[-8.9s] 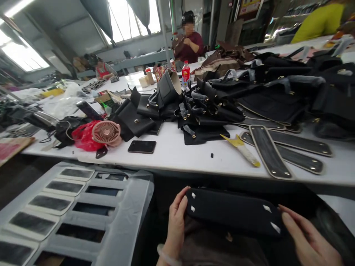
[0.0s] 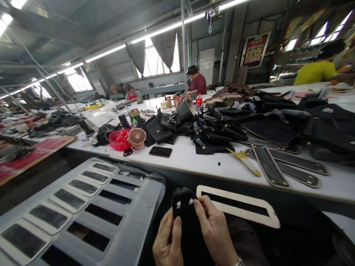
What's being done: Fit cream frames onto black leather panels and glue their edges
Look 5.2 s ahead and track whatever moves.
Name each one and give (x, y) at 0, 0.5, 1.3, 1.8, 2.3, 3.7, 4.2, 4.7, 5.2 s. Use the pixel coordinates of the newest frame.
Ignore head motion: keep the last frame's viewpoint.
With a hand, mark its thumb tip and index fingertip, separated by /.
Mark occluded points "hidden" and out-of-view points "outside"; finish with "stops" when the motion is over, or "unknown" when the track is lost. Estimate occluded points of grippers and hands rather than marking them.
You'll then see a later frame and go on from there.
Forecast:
black bag with white tabs on its base: (187, 225) (185, 233) (182, 228) (187, 228) (191, 231) (183, 233) (167, 248) (173, 249) (177, 233)
left hand: (177, 218)/(175, 208) (175, 222)/(175, 216) (166, 207)/(167, 200) (172, 204)/(175, 197) (175, 204)/(177, 196) (176, 208)/(174, 199) (143, 231)/(143, 217) (170, 260)/(160, 234) (169, 239)/(166, 220)
right hand: (195, 200)/(194, 210) (192, 203)/(193, 216) (191, 205)/(191, 219) (195, 204)/(196, 215) (195, 197)/(200, 213) (186, 200)/(187, 211) unknown

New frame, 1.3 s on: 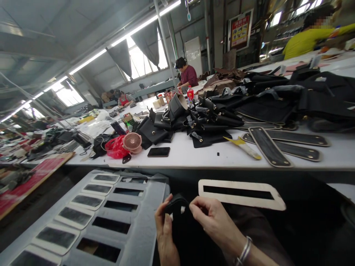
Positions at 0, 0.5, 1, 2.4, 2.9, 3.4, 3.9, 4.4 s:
black bag with white tabs on its base: (184, 231) (190, 230) (193, 232) (185, 236) (173, 253) (180, 252) (180, 236) (181, 232)
left hand: (165, 212)/(167, 203) (171, 207)/(175, 198) (174, 206)/(177, 197) (175, 211)/(174, 201) (145, 241)/(145, 225) (178, 264)/(166, 239) (173, 243)/(168, 224) (173, 226)/(177, 223)
right hand: (190, 205)/(192, 220) (194, 203)/(197, 214) (193, 196)/(201, 211) (185, 200)/(188, 210) unknown

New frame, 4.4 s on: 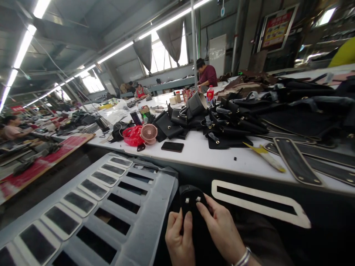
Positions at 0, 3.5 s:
right hand: (197, 202)/(192, 194) (214, 134)/(213, 134)

